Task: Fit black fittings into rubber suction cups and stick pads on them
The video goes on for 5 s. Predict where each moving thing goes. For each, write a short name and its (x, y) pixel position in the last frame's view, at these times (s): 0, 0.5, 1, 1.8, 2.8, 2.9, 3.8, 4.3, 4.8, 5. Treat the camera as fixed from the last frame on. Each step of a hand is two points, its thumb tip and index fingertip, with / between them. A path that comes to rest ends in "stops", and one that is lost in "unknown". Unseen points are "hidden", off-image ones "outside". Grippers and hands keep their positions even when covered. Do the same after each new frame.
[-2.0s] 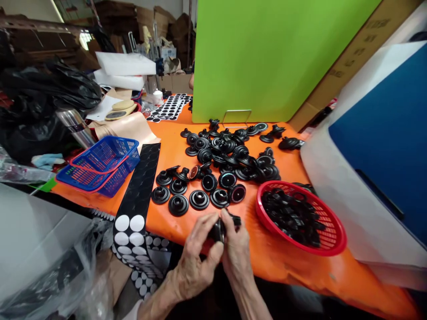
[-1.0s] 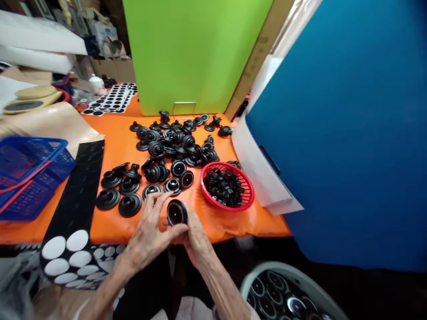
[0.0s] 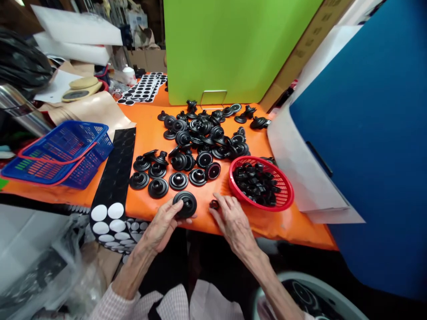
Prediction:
black rubber suction cup: (185, 205) (187, 205) (189, 203) (192, 204) (206, 188) stops
small black fitting: (214, 204) (210, 202) (199, 209) hidden (208, 187) stops
long strip of black adhesive pads: (115, 182) (115, 182) (115, 182) (115, 182) hidden hidden (120, 182) (113, 185) (118, 178) (124, 176)
left hand: (185, 199)/(191, 202) (190, 204)/(193, 202) (192, 204)/(195, 199) (195, 213)/(195, 201) unknown
right hand: (216, 206)/(213, 193) (210, 208)/(207, 198) (197, 214)/(196, 205) (195, 212)/(196, 206) (161, 200)/(159, 190) (154, 200)/(150, 190) (141, 195)/(143, 194) (125, 213)/(125, 200) (112, 204)/(120, 197) (113, 206)/(119, 203)

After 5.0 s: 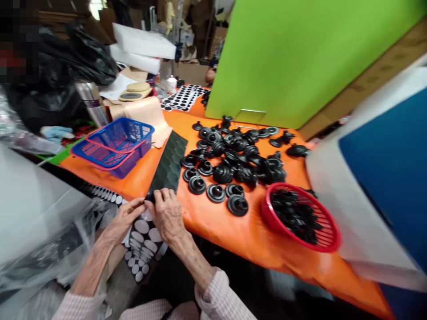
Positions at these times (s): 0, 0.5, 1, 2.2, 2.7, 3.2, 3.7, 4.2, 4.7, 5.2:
black rubber suction cup: (197, 185) (197, 185) (197, 185) (199, 213) (221, 217) (214, 228) (212, 227) (209, 225) (203, 222) (150, 177)
long strip of black adhesive pads: (165, 175) (164, 176) (161, 181) (170, 184) stops
round black adhesive pad: (151, 197) (154, 198) (161, 218) (223, 227) (242, 226) (216, 227) (212, 226) (208, 225) (203, 222) (150, 177)
left hand: (147, 207)/(147, 204) (150, 204)/(153, 201) (162, 209)/(158, 214) (203, 212)/(201, 205) (220, 225)/(215, 210) (216, 236)/(213, 214) (214, 236)/(212, 216) (209, 224)/(208, 216) (204, 223)/(201, 215) (153, 174)/(151, 170)
right hand: (148, 200)/(152, 198) (156, 193)/(154, 194) (160, 229)/(160, 212) (238, 226)/(234, 232) (252, 230)/(245, 234) (230, 229)/(224, 234) (224, 228)/(219, 231) (220, 226)/(218, 231) (212, 224)/(214, 221) (156, 172)/(161, 181)

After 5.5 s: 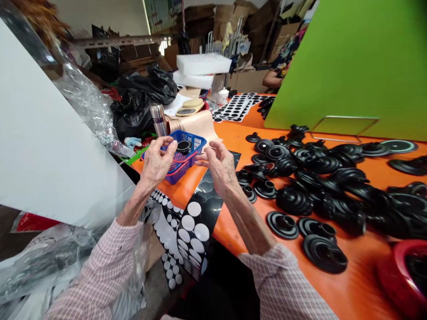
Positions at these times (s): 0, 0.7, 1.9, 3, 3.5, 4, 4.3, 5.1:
black rubber suction cup: (184, 147) (182, 161) hidden hidden hidden hidden hidden hidden
black rubber suction cup: (246, 193) (246, 193) (252, 197) (266, 251) (264, 250) (257, 247) (244, 237) (183, 157)
round black adhesive pad: hidden (216, 224) (273, 251) (271, 253) (269, 252) (261, 248) (247, 238) hidden
left hand: (180, 148)/(178, 146) (207, 221)/(207, 213) (260, 197)/(260, 192) (265, 242)/(276, 245) (265, 243)/(279, 247) (267, 248)/(269, 242) (250, 238)/(254, 234) (197, 210)/(192, 210)
right hand: (207, 150)/(205, 149) (211, 228)/(214, 220) (290, 258)/(278, 251) (290, 259)/(281, 262) (285, 257)/(280, 262) (275, 257)/(271, 262) (258, 243)/(258, 248) (206, 219)/(203, 208)

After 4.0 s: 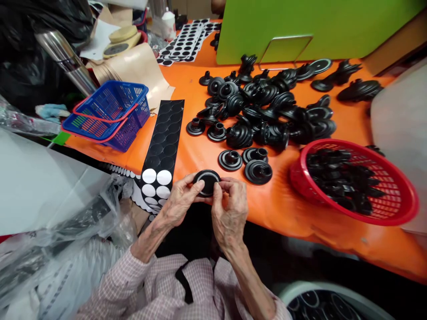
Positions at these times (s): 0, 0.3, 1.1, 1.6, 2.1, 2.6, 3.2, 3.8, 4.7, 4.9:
black rubber suction cup: (207, 183) (196, 179) (110, 113) (110, 113) hidden hidden hidden hidden hidden hidden
black rubber suction cup: (230, 160) (230, 160) (230, 160) (230, 160) (230, 160) (234, 160) (222, 174) (221, 181) (210, 182) (199, 179)
round black adhesive pad: (207, 183) (194, 179) hidden hidden hidden hidden hidden hidden hidden hidden
round black adhesive pad: hidden hidden hidden (150, 165) (163, 184) (250, 184) (238, 186) (223, 182) (211, 181) (195, 177)
left hand: (209, 181)/(214, 176) (195, 178)/(202, 173) (148, 170)/(147, 172) (147, 171)/(149, 172) (166, 173)/(163, 179) (239, 159)/(242, 149) (224, 177)/(226, 166) (220, 188)/(223, 172) (212, 180)/(209, 171) (194, 171)/(196, 164)
right hand: (218, 185)/(216, 190) (203, 179)/(206, 184) (161, 176)/(157, 166) (151, 169)/(149, 165) (171, 183)/(163, 177) (260, 187)/(255, 190) (252, 185)/(248, 189) (235, 181)/(231, 187) (221, 182)/(220, 183) (202, 172)/(205, 178)

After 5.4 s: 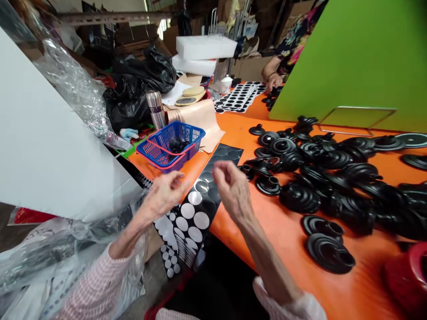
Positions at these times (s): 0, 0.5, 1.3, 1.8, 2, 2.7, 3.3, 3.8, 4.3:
black rubber suction cup: (330, 253) (330, 253) (330, 253) (330, 253) (337, 255) (289, 251) (287, 255) (282, 255) (274, 250)
round black adhesive pad: hidden (215, 212) (239, 216) (353, 287) outside (321, 276) (295, 260) (287, 257) (278, 252)
right hand: (213, 169)/(210, 167) (209, 216)/(212, 206) (246, 218)/(239, 220) (364, 299)/(353, 301) outside (350, 286)/(337, 285) (319, 271)/(306, 272) (309, 267)/(301, 269) (296, 263)/(294, 266)

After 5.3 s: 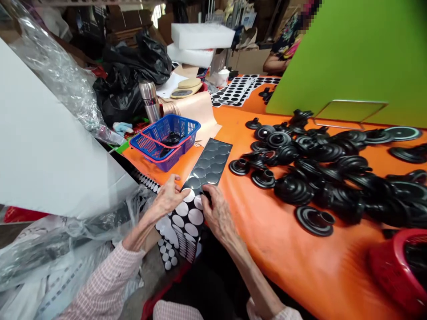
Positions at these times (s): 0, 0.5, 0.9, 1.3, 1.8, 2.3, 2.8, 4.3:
black rubber suction cup: (314, 220) (314, 220) (314, 220) (314, 220) (321, 220) (281, 225) (270, 236) (258, 235)
long strip of black adhesive pads: (205, 174) (205, 173) (206, 174) (209, 179) (213, 184) stops
round black adhesive pad: hidden (196, 186) (200, 185) (220, 209) (376, 284) (347, 280) (294, 250) (268, 239)
left hand: (191, 192)/(183, 183) (197, 192)/(195, 195) (197, 192)/(194, 196) (222, 199)/(213, 207) (336, 228)/(330, 213) (297, 220)/(292, 223) (287, 251)/(287, 228) (273, 242)/(265, 226)
right hand: (203, 192)/(200, 186) (200, 186)/(199, 184) (204, 184)/(202, 189) (229, 209)/(220, 209) (400, 305)/(376, 301) (365, 295)/(359, 285) (323, 260)/(310, 262) (287, 249)/(280, 252)

